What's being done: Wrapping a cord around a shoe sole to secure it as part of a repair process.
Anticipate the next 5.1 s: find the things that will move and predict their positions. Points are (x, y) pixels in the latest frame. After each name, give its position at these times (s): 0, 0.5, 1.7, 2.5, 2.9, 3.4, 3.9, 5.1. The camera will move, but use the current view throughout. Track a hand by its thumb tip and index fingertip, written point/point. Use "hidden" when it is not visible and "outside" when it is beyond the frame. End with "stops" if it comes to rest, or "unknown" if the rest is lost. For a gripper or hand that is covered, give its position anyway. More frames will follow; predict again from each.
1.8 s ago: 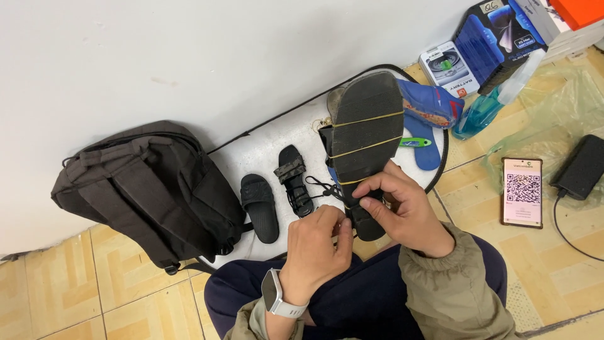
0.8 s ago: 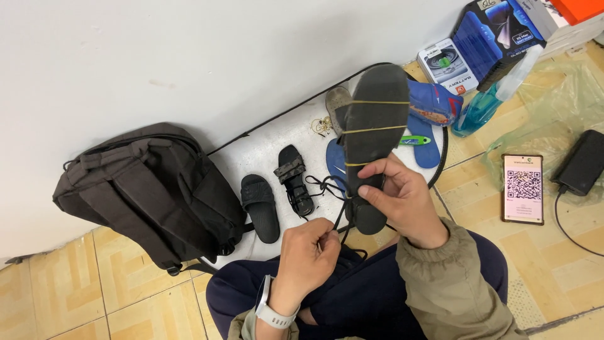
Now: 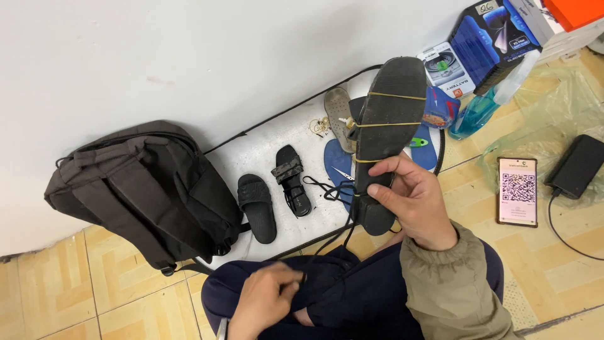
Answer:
black sandal with rubber bands: (385, 144) (374, 152) (366, 157) (406, 141) (396, 144) (374, 154) (408, 137) (360, 159)
black cord: (342, 217) (328, 198) (319, 201) (354, 216) (353, 222) (326, 194) (343, 204) (323, 193)
left hand: (293, 284)/(301, 275) (336, 218)/(337, 217) (331, 227)/(329, 214) (317, 284)/(312, 294) (301, 312)/(297, 318) (338, 226)/(337, 223) (329, 244)/(326, 218) (339, 218)/(347, 214)
right hand: (373, 191)/(374, 175) (360, 204)/(358, 188) (350, 211)/(349, 195) (397, 182)/(401, 156) (386, 188)/(388, 161) (359, 211)/(358, 191) (391, 194)/(395, 170) (359, 214)/(352, 203)

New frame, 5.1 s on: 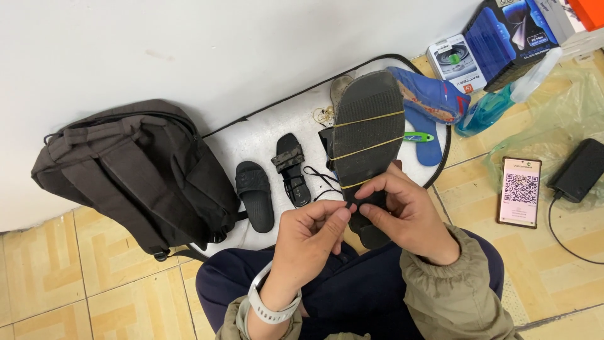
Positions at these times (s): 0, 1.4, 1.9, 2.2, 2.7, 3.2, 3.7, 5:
black sandal with rubber bands: (368, 154) (360, 157) (361, 162) (366, 162) (363, 164) (367, 165) (370, 165) (356, 168)
left hand: (345, 215)/(353, 211) (347, 216)/(348, 208) (349, 214)/(351, 209) (339, 223)/(336, 217) (350, 229)/(351, 219) (351, 231)/(355, 217) (352, 239)/(359, 231) (350, 230)/(347, 223)
right hand: (364, 211)/(359, 200) (364, 219)/(390, 158) (358, 219)/(393, 136) (361, 206)/(397, 130) (355, 204)/(395, 126) (363, 198)/(401, 127) (369, 195)/(405, 127) (374, 225)/(388, 130)

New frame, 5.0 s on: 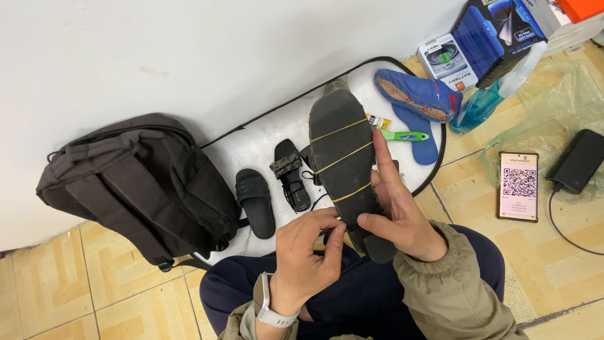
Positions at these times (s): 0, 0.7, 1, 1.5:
left hand: (342, 232)/(338, 225) (324, 213)/(320, 204) (346, 231)/(346, 225) (335, 236)/(332, 228)
right hand: (366, 225)/(374, 132) (354, 224)/(378, 128) (349, 219)/(380, 127) (342, 226)/(371, 137)

